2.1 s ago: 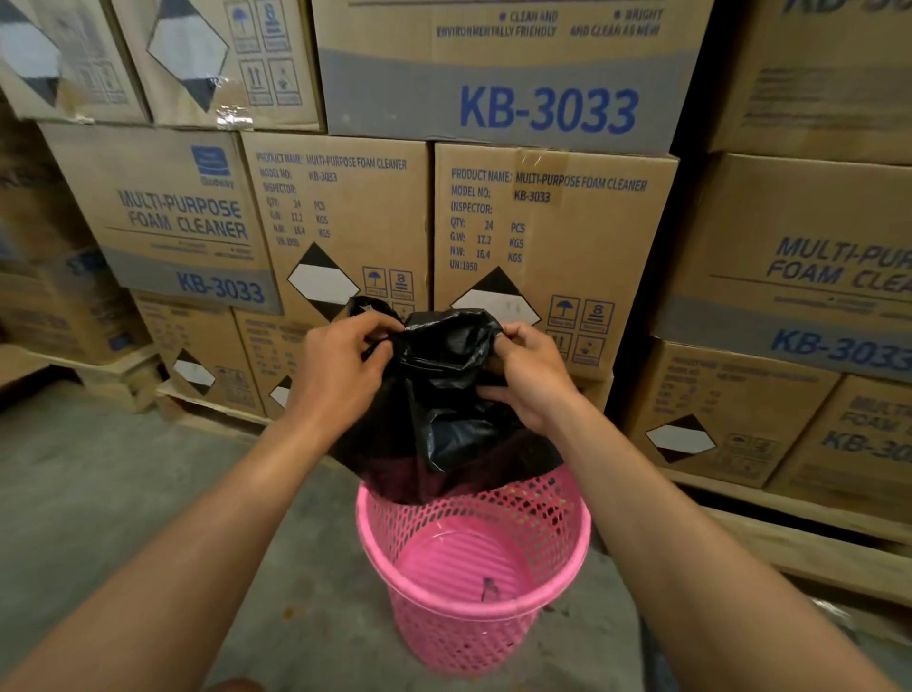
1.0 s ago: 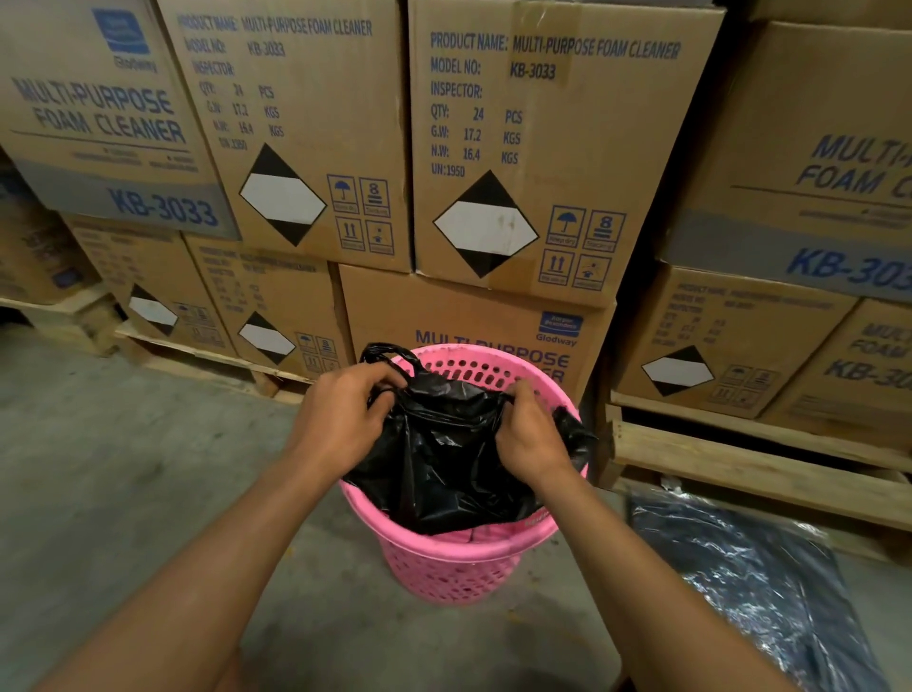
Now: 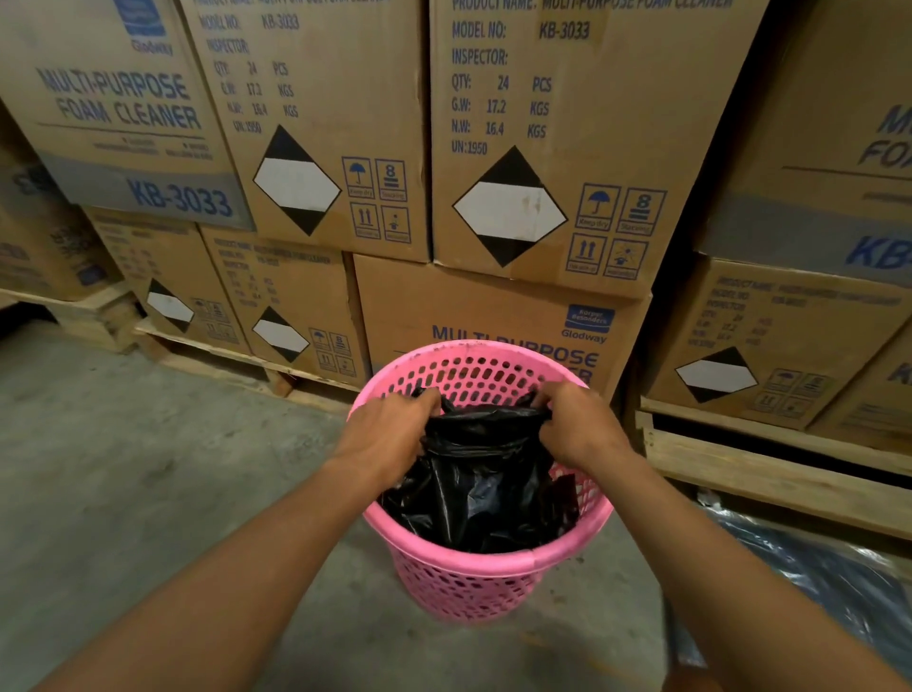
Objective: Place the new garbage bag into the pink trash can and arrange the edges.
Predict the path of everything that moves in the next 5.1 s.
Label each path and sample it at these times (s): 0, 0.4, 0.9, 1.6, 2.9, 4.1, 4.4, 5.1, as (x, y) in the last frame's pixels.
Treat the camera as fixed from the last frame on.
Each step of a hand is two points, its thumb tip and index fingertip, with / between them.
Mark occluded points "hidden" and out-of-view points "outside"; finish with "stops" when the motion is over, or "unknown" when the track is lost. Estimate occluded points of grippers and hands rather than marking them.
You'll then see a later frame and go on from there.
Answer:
black garbage bag: (477, 478) (476, 469) (467, 474) (488, 431) (469, 428) (464, 440) stops
left hand: (415, 433)/(436, 408) (439, 415)/(444, 406) (461, 404)/(447, 393) (449, 344)/(431, 344) (417, 344)/(426, 354) (422, 363)/(406, 377) (426, 358)/(426, 318) (419, 370)/(440, 346)
right hand: (554, 426)/(534, 415) (547, 375)/(545, 382) (518, 383)/(521, 377) (555, 320)/(572, 332) (548, 349)/(537, 349) (537, 368)/(545, 362) (538, 365)/(541, 356) (538, 372)/(522, 350)

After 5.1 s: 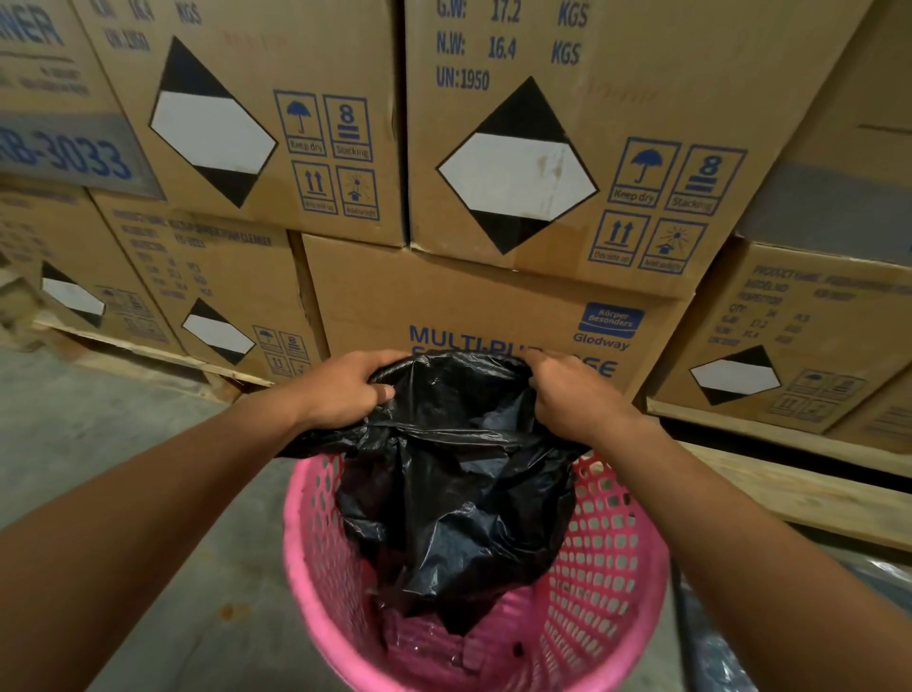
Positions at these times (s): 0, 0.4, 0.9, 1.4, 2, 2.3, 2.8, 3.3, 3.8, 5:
black garbage bag: (456, 478) (452, 482) (442, 482) (441, 484) (442, 485) (445, 481) (443, 472) (451, 470) (425, 429) (478, 493)
left hand: (393, 386)/(419, 353) (372, 401)/(373, 341) (337, 421)/(315, 378) (345, 492)/(302, 403) (357, 466)/(298, 384) (335, 440)/(342, 394) (361, 432)/(344, 392) (370, 436)/(393, 341) (549, 448)/(526, 402) (651, 686)/(650, 606)
right hand: (544, 387)/(522, 357) (465, 375)/(446, 355) (403, 383)/(387, 355) (419, 388)/(381, 354) (383, 397)/(353, 349) (385, 390)/(363, 365) (498, 384)/(479, 344) (542, 400)/(538, 350) (549, 405)/(539, 362) (589, 421)/(578, 374)

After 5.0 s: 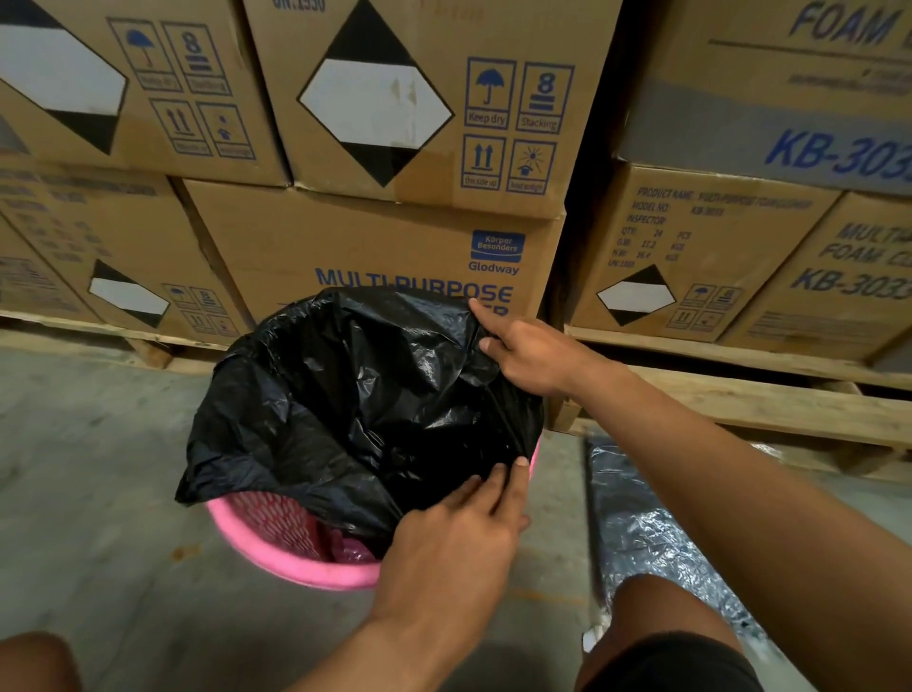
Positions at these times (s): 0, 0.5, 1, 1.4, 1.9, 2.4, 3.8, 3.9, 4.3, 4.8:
black garbage bag: (378, 411) (363, 410) (382, 410) (381, 420) (383, 429) (371, 450) (373, 452) (372, 452) (358, 446) (379, 406)
left hand: (516, 541)/(519, 482) (463, 557)/(475, 523) (471, 542)/(508, 513) (467, 571)/(487, 532) (318, 474)/(264, 423) (283, 518)/(241, 437) (249, 548)/(259, 531) (236, 549)/(244, 533) (163, 464)/(173, 435) (285, 433)/(246, 378)
right hand: (481, 341)/(475, 301) (488, 387)/(493, 318) (511, 335)/(505, 331) (526, 328)/(528, 335) (455, 432)/(486, 354) (434, 539)/(417, 481) (397, 588)/(363, 569) (391, 587)/(364, 567) (402, 481)/(404, 407) (456, 366)/(474, 313)

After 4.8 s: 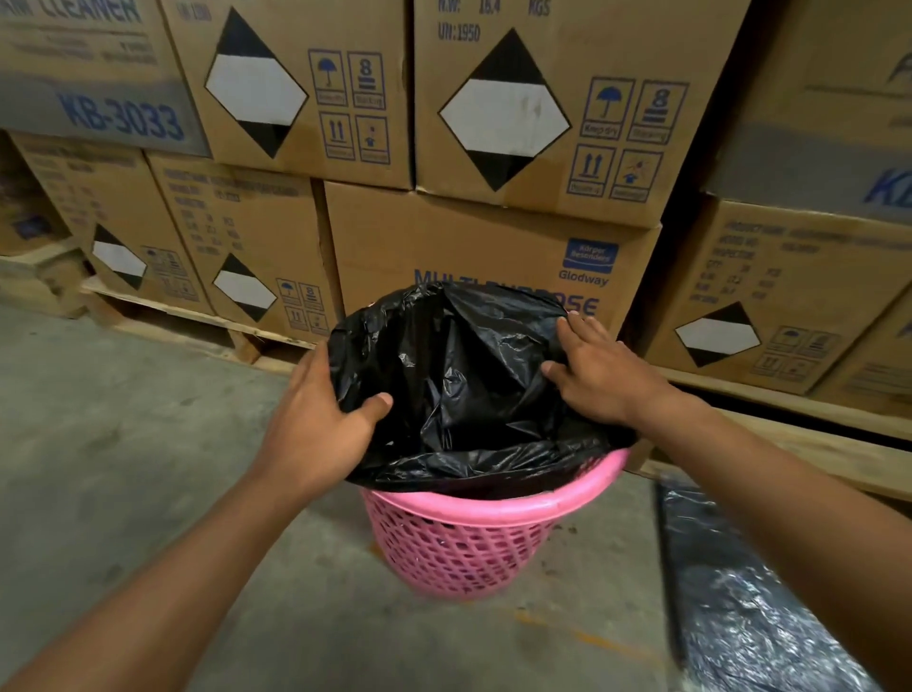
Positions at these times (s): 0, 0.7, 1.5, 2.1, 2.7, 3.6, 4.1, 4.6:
black garbage bag: (467, 388) (473, 397) (469, 408) (476, 388) (475, 371) (478, 392) (480, 416) (477, 412)
left hand: (386, 391)/(358, 339) (378, 298)/(360, 279) (345, 296)/(347, 330) (414, 396)/(356, 349) (459, 504)/(458, 484) (429, 526)/(449, 528) (383, 334)/(366, 308) (380, 320)/(357, 298)
right hand: (543, 362)/(561, 318) (539, 309)/(547, 282) (431, 294)/(426, 276) (540, 369)/(566, 316) (582, 473)/(570, 461) (604, 504)/(607, 507) (544, 348)/(545, 308) (504, 303)/(521, 278)

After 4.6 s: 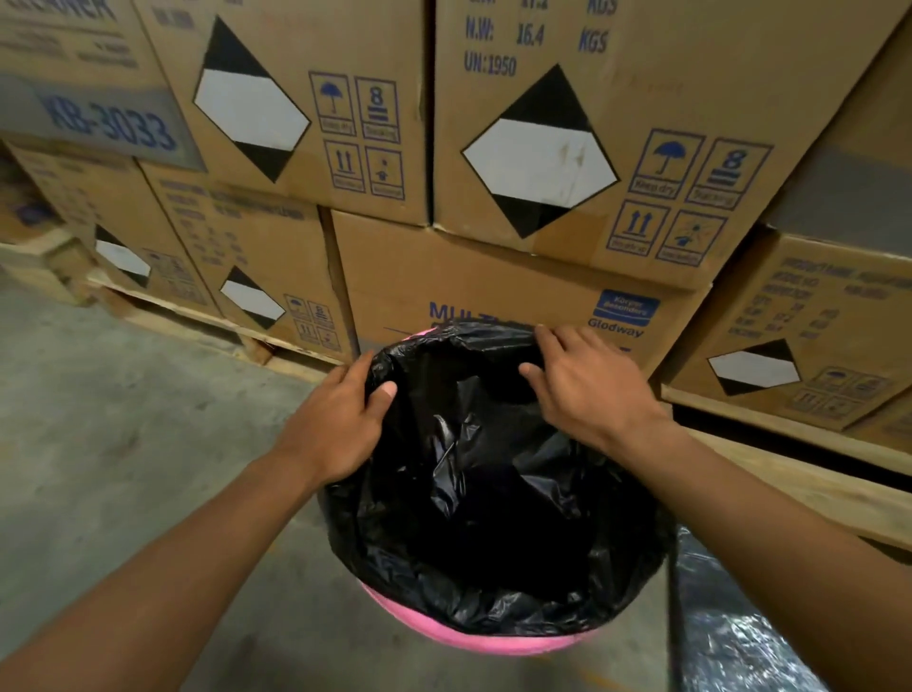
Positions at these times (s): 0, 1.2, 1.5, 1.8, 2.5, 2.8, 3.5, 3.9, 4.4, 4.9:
black garbage bag: (492, 478) (493, 473) (498, 470) (500, 466) (487, 473) (502, 469) (497, 473) (481, 467) (498, 474) (508, 490)
left hand: (392, 380)/(368, 344) (403, 526)/(331, 412) (422, 555)/(344, 422) (391, 498)/(336, 410) (420, 359)/(411, 338) (408, 427)/(357, 349) (437, 591)/(348, 433) (488, 673)/(483, 589) (466, 638)/(474, 628) (451, 616)/(432, 590)
right hand: (526, 362)/(545, 325) (549, 376)/(549, 330) (560, 360)/(563, 341) (571, 343)/(579, 343) (472, 341)/(472, 320) (556, 381)/(556, 338) (600, 410)/(603, 366) (590, 498)/(573, 449) (617, 621)/(599, 602) (632, 572)/(615, 548)

